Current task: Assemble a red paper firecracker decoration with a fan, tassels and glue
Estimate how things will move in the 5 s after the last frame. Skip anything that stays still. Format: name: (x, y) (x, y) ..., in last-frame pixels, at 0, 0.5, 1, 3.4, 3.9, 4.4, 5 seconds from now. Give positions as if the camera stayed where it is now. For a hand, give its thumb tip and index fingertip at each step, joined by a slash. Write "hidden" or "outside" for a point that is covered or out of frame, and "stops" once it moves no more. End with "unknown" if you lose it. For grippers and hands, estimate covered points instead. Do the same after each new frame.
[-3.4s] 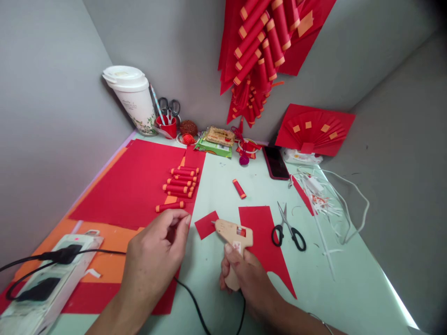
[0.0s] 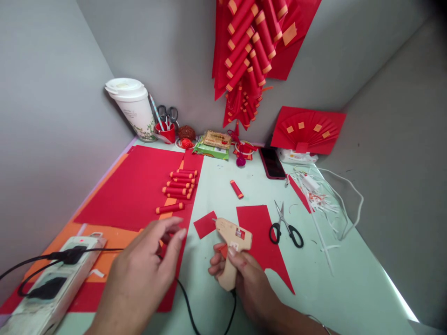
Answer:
beige hot glue gun: (233, 242) (233, 240) (225, 243) (212, 249) (213, 246) stops
red paper tube with orange ends: (237, 190) (237, 190) (237, 190) (237, 190) (236, 188) (243, 197) (215, 249)
red swallowtail paper banner: (260, 237) (260, 237) (260, 237) (253, 243) (255, 234) stops
left hand: (182, 232)/(180, 226) (209, 247)/(203, 251) (220, 283)/(217, 286) (190, 283)/(191, 282) unknown
right hand: (231, 244)/(216, 250) (232, 241)/(215, 260) (225, 245)/(212, 266) (228, 221)/(219, 217) (236, 193)/(236, 188) (246, 198)/(238, 201) (219, 257)/(221, 253)

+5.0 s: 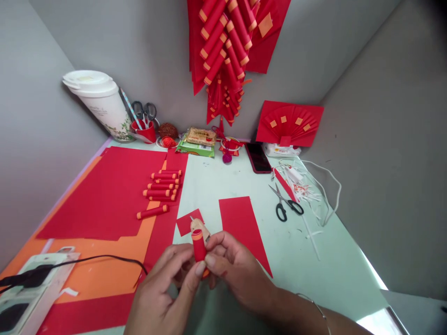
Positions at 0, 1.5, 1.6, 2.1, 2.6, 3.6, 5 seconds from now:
beige hot glue gun: (200, 231) (200, 231) (200, 231) (203, 243) (200, 239) (203, 255) (219, 243)
red paper tube with orange ends: (200, 251) (180, 266) (181, 266) (189, 268) (179, 278) (132, 234) (184, 224)
left hand: (203, 263)/(204, 260) (196, 269)/(178, 276) (198, 270)/(179, 277) (191, 272)/(184, 279) (191, 268)/(184, 274) (158, 228)/(153, 224) (195, 234)/(179, 233)
right hand: (203, 260)/(207, 254) (235, 239)/(233, 221) (236, 240)/(233, 221) (235, 240)/(233, 220) (232, 254)/(226, 244) (193, 285)/(186, 287) (212, 263)/(199, 262)

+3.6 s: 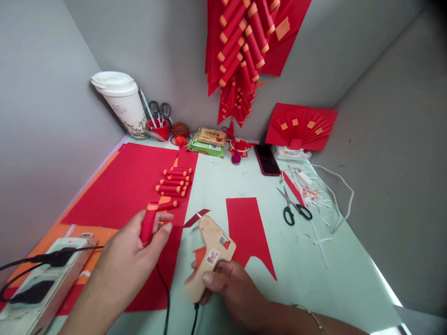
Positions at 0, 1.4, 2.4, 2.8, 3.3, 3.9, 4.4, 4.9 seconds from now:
beige hot glue gun: (214, 248) (229, 239) (232, 237) (256, 243) (248, 240) (244, 234) (241, 231) (240, 229)
red paper tube with orange ends: (148, 223) (193, 219) (198, 223) (196, 221) (184, 218) (200, 222) stops
small red paper rectangle: (196, 219) (203, 221) (205, 213) (197, 212) stops
left hand: (171, 220)/(165, 217) (203, 230)/(188, 227) (195, 225)/(196, 227) (197, 222)/(196, 226) (186, 222)/(186, 237) (201, 225)/(202, 229) (206, 225)/(205, 231) (205, 224)/(204, 232)
right hand: (202, 277)/(195, 279) (221, 258)/(207, 256) (223, 257)/(211, 259) (241, 275)/(226, 259) (230, 263)/(220, 246) (230, 252)/(222, 267) (230, 247)/(221, 247) (229, 245)/(222, 248)

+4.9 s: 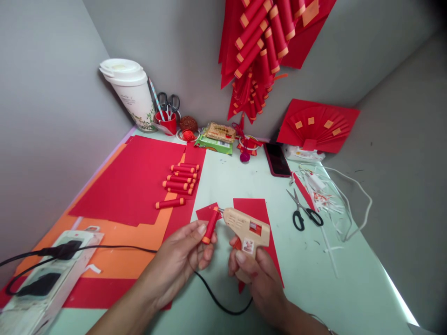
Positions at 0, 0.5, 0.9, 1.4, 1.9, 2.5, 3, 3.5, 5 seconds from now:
right hand: (238, 250)/(230, 251) (238, 248)/(231, 252) (237, 249)/(230, 257) (236, 249)/(233, 271) stops

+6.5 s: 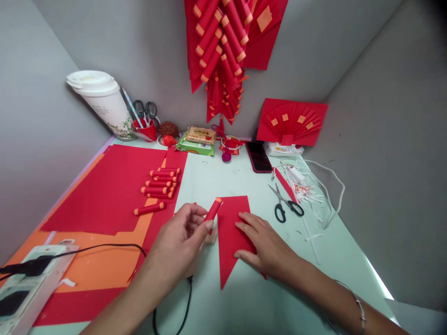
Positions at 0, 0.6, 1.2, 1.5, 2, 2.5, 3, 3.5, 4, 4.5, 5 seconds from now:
red paper tube with orange ends: (212, 211) (235, 210) (235, 207) (235, 207) (234, 207) (234, 208) (235, 207) (234, 207) (235, 208) stops
left hand: (215, 221)/(207, 217) (232, 219)/(235, 223) (229, 215)/(231, 220) (229, 215)/(230, 221) (229, 217)/(230, 222) (227, 216)/(230, 223) (224, 218)/(230, 223) (225, 219)/(230, 222) (232, 218)/(231, 222) (229, 218)/(228, 220) (229, 218)/(229, 224)
right hand: (238, 252)/(234, 224) (245, 257)/(242, 229) (246, 256)/(244, 229) (246, 256)/(243, 230) (246, 257)/(244, 230) (247, 256)/(244, 230) (247, 218)/(237, 206) stops

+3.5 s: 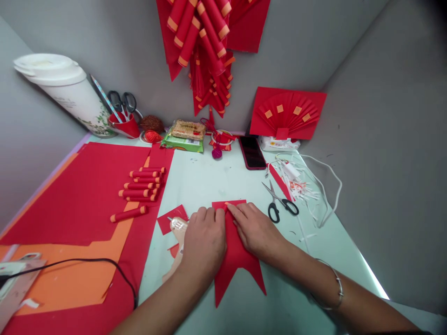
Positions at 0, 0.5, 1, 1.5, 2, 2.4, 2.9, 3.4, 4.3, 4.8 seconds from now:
left hand: (214, 223)/(219, 226) (221, 222)/(220, 225) (218, 222)/(216, 225) (218, 222)/(218, 228) (218, 223)/(218, 229) (218, 223)/(218, 230) (220, 223)/(219, 226) (227, 264)/(230, 269) (230, 252)/(227, 238) (230, 254)/(229, 239)

